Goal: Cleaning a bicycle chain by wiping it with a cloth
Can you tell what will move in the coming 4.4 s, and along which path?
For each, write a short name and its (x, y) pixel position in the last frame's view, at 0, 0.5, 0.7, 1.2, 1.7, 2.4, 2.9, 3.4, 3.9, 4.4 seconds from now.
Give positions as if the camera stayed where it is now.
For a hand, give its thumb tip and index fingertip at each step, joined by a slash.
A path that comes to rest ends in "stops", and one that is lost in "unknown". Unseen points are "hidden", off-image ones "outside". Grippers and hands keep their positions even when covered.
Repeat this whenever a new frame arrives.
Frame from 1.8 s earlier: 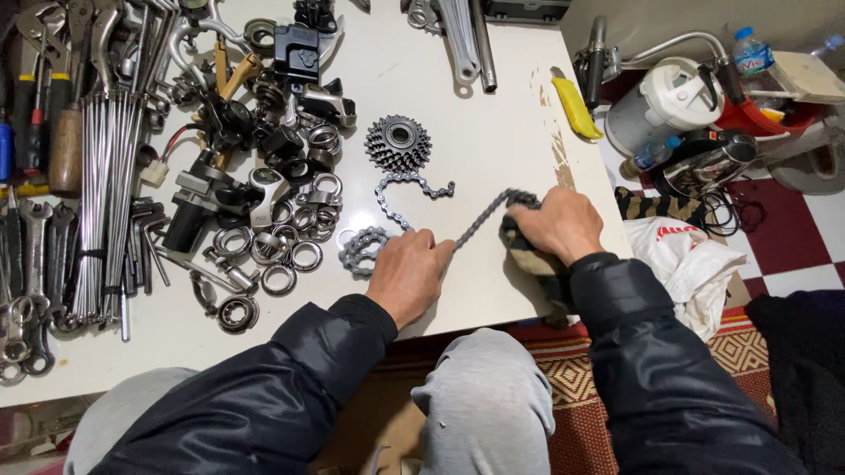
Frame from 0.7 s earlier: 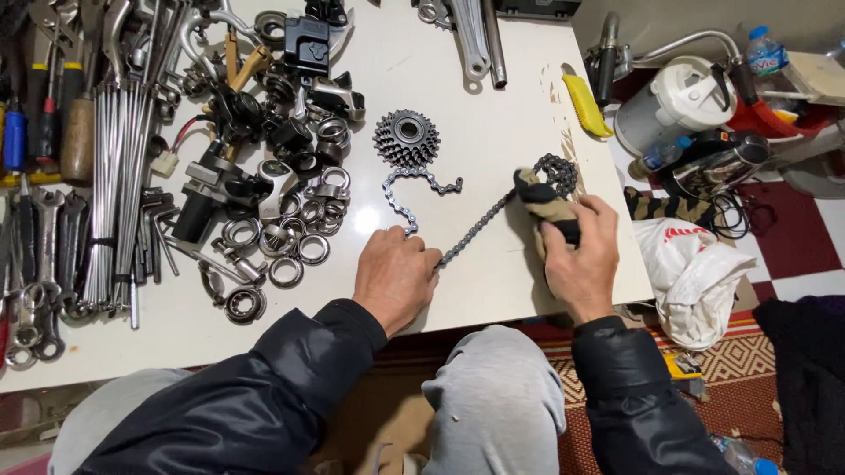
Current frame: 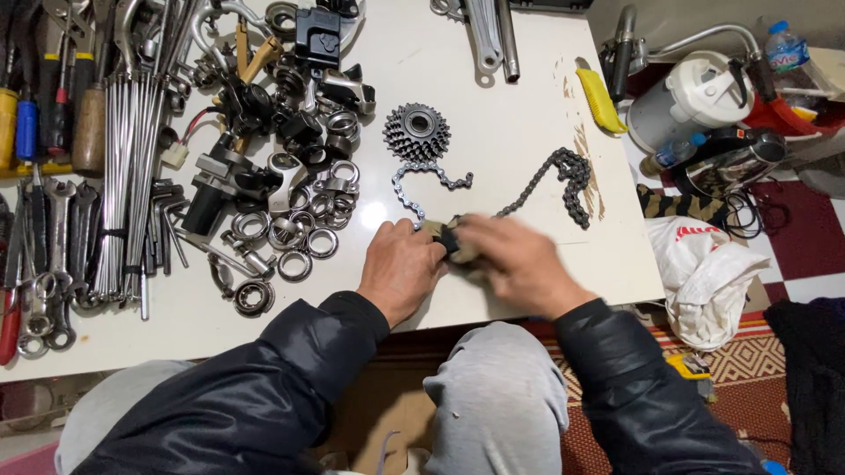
metal bicycle chain: (504, 212) (445, 242) (442, 241) (437, 242) (439, 233) (424, 237) (431, 236) (447, 220) (468, 206) (507, 230)
camouflage cloth: (458, 244) (480, 228) (480, 226) (478, 227) (481, 227) (462, 238) (481, 245) (494, 246) (484, 250) (471, 272)
left hand: (442, 266)/(439, 257) (420, 276)/(423, 240) (400, 271)/(415, 240) (380, 256)/(415, 241) (403, 245)/(411, 236) (404, 222)/(416, 226) (395, 219)/(413, 216) (415, 223)/(406, 203) (444, 221)/(450, 195) (467, 223)/(472, 221)
right hand: (470, 254)/(461, 237) (501, 236)/(486, 217) (501, 240)/(488, 217) (503, 244)/(489, 219) (504, 243)/(491, 218) (472, 258)/(462, 222) (478, 269)/(479, 232) (490, 258)/(494, 227) (480, 266)/(484, 235) (469, 289)/(465, 257)

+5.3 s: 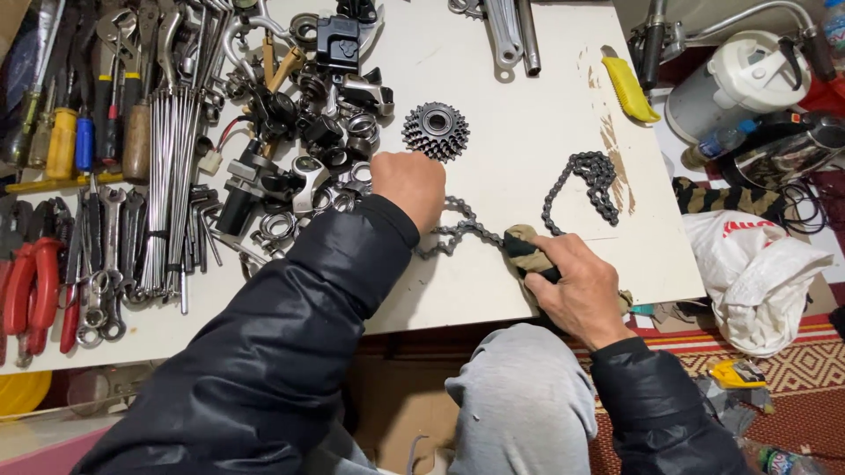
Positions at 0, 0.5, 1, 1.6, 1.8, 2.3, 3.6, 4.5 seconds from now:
camouflage cloth: (529, 255) (535, 255) (544, 249) stops
left hand: (421, 186)/(421, 193) (452, 198)/(458, 199) (398, 173)/(396, 183) (429, 216)/(428, 216) (426, 201)/(426, 201) (429, 179)/(418, 173) (380, 272)/(372, 259) (377, 193)/(373, 190)
right hand: (525, 273)/(529, 241) (527, 269)/(536, 242) (543, 264)/(555, 233) (541, 264)/(552, 232) stops

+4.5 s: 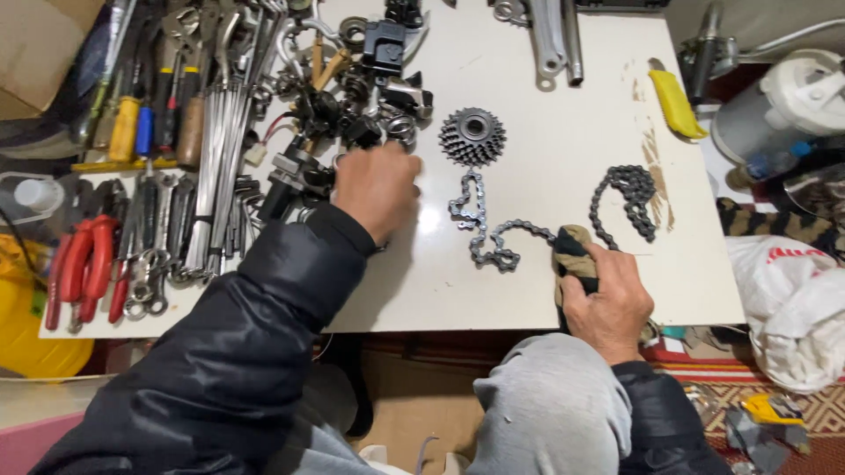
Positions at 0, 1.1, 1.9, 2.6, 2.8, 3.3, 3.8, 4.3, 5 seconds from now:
metal bicycle chain: (519, 224) (530, 251) (608, 243) (609, 258) (554, 261) (625, 240) (612, 240) (610, 244) (587, 239)
camouflage cloth: (574, 260) (570, 258) (537, 259) (541, 264) (604, 256) (563, 253) (552, 253) (547, 258) (543, 274)
left hand: (414, 190)/(411, 187) (507, 268)/(501, 252) (519, 263)/(513, 254) (526, 268)/(520, 264) (528, 267)/(520, 264) (530, 260)/(521, 259) (528, 263)/(519, 261) (526, 263)/(517, 261) (522, 273)/(527, 242)
right hand: (572, 274)/(583, 245) (582, 282)/(578, 241) (558, 275)/(550, 241) (566, 284)/(553, 256) (627, 280)/(619, 244) (590, 271)/(572, 246) (577, 272)/(563, 252) (573, 267)/(561, 247) (562, 281)/(545, 254)

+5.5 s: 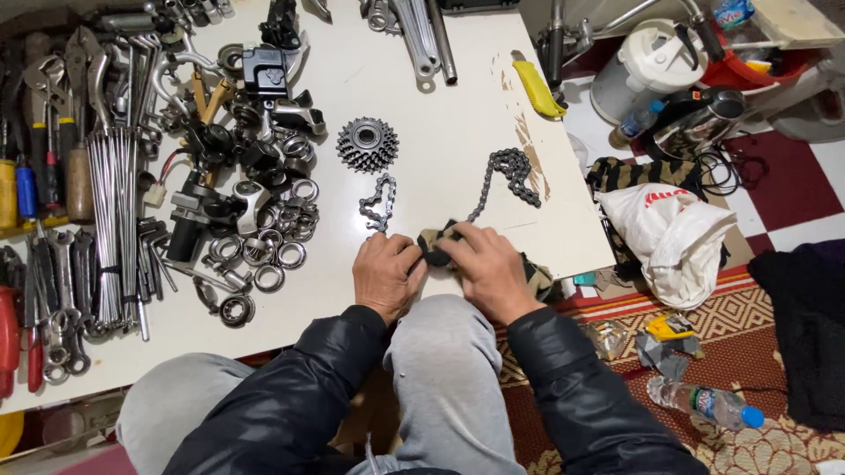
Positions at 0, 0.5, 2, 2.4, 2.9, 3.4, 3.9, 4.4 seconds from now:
metal bicycle chain: (474, 214) (474, 212) (458, 228) (450, 236) (441, 244) (488, 201) stops
camouflage cloth: (440, 247) (433, 245) (494, 192) (472, 211) (461, 219) (452, 234) (444, 237) (441, 238)
right hand: (459, 253)/(445, 233) (458, 245)/(437, 231) (507, 208)/(495, 185) (493, 217)/(475, 201) (484, 226)/(464, 212) (475, 236)/(452, 222) (467, 238)/(445, 226) (462, 240)/(443, 228)

